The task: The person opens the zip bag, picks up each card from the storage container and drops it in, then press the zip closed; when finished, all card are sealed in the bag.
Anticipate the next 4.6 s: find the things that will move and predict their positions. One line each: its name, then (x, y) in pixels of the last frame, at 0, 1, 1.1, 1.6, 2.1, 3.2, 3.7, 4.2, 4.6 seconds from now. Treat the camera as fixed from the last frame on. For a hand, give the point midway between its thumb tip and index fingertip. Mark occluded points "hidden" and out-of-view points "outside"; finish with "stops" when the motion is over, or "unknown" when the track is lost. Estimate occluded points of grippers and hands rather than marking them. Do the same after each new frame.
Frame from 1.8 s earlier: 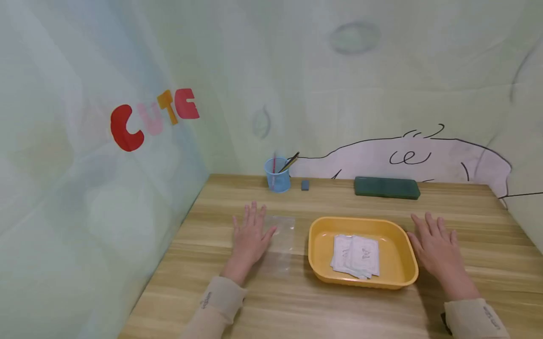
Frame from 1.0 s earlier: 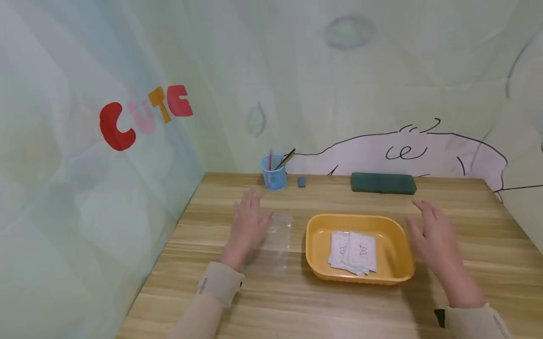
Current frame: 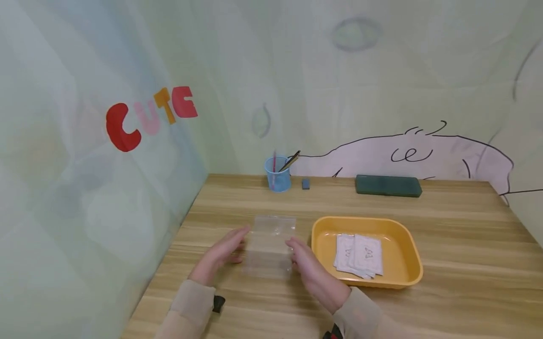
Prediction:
clear plastic zip bag: (271, 246) (268, 255) (269, 256) (298, 244) (324, 238) (322, 233) (331, 239) (323, 241) (329, 246)
left hand: (237, 228) (243, 241) (246, 237) (273, 226) (300, 215) (323, 235) (322, 238) (319, 244) (316, 244)
right hand: (278, 239) (260, 242) (261, 241) (313, 235) (338, 238) (328, 243) (324, 245) stops

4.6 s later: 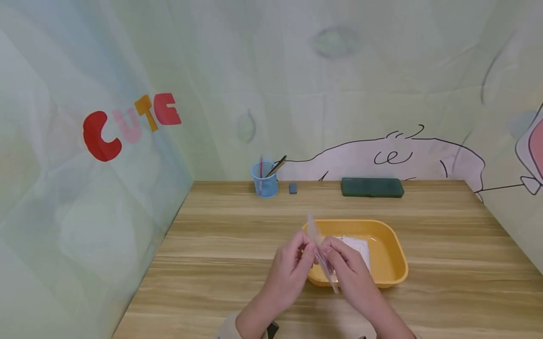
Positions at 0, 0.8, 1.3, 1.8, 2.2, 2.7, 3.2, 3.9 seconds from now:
clear plastic zip bag: (318, 250) (301, 239) (321, 229) (291, 248) (283, 240) (267, 237) (261, 246) (260, 244)
white illustrated card: (358, 251) (358, 251) (358, 251) (358, 251) (358, 251) (358, 251) (351, 254) (351, 241)
left hand: (305, 248) (303, 260) (306, 253) (305, 247) (289, 235) (269, 233) stops
right hand: (314, 252) (312, 244) (317, 242) (294, 256) (320, 236) (343, 252) (342, 248) (351, 231)

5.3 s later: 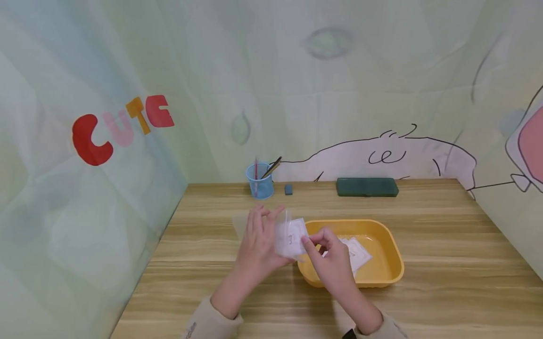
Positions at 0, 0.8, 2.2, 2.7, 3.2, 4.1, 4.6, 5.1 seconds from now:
clear plastic zip bag: (265, 235) (262, 241) (252, 244) (253, 242) (258, 240) (260, 237) (263, 238) (265, 239)
white illustrated card: (291, 238) (276, 245) (270, 244) (273, 242) (275, 241) hidden hidden hidden
white illustrated card: (356, 253) (356, 253) (347, 257) (334, 242) (314, 232) (303, 237) (294, 240) (285, 243)
left hand: (279, 233) (273, 237) (264, 241) (265, 239) (268, 237) (271, 235) (277, 236) (277, 237)
right hand: (295, 240) (316, 237) (346, 244) (337, 234) (325, 230) (311, 235) (293, 238) (300, 236)

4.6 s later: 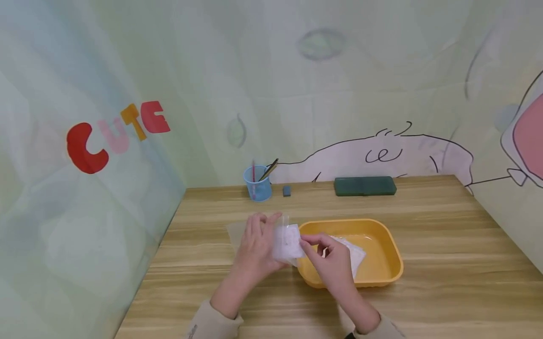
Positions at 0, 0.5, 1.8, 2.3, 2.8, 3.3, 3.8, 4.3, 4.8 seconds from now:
clear plastic zip bag: (261, 240) (263, 242) (254, 249) (256, 248) (255, 246) (256, 243) (259, 240) stops
white illustrated card: (287, 242) (279, 246) (271, 250) (273, 249) (272, 247) (273, 245) hidden hidden hidden
white illustrated card: (350, 255) (350, 255) (335, 260) (323, 260) (328, 241) (313, 229) (298, 237) (287, 240) (280, 242)
left hand: (275, 238) (275, 239) (266, 246) (268, 245) (266, 243) (269, 240) (271, 239) stops
right hand: (291, 239) (298, 238) (332, 257) (334, 256) (336, 243) (327, 241) (312, 247) (297, 244) (286, 244)

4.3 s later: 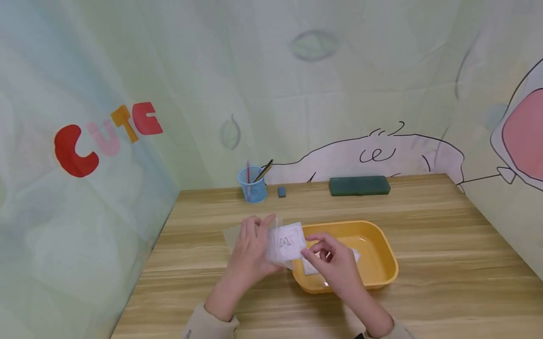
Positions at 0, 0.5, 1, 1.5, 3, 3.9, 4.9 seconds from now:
white illustrated card: (286, 242) (280, 244) (275, 246) stops
white illustrated card: (316, 263) (316, 263) (316, 263) (316, 263) (318, 252) (324, 264) (328, 249)
right hand: (293, 245) (282, 245) (306, 242) (321, 251) (322, 247) (316, 254) (325, 229)

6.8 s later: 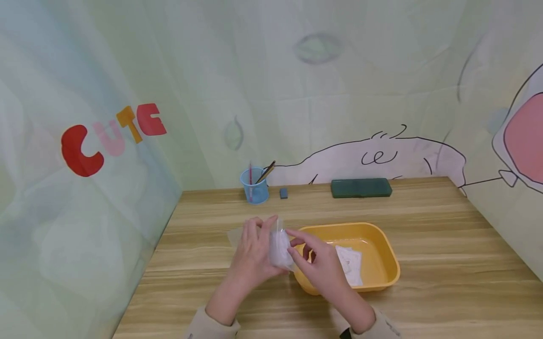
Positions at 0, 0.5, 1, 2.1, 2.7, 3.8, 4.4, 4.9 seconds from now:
white illustrated card: (320, 270) (320, 270) (320, 270) (325, 263) (327, 261) (297, 245) (287, 248) (285, 248)
right hand: (277, 239) (289, 242) (325, 257) (325, 258) (328, 243) (307, 229) (284, 235) (282, 235)

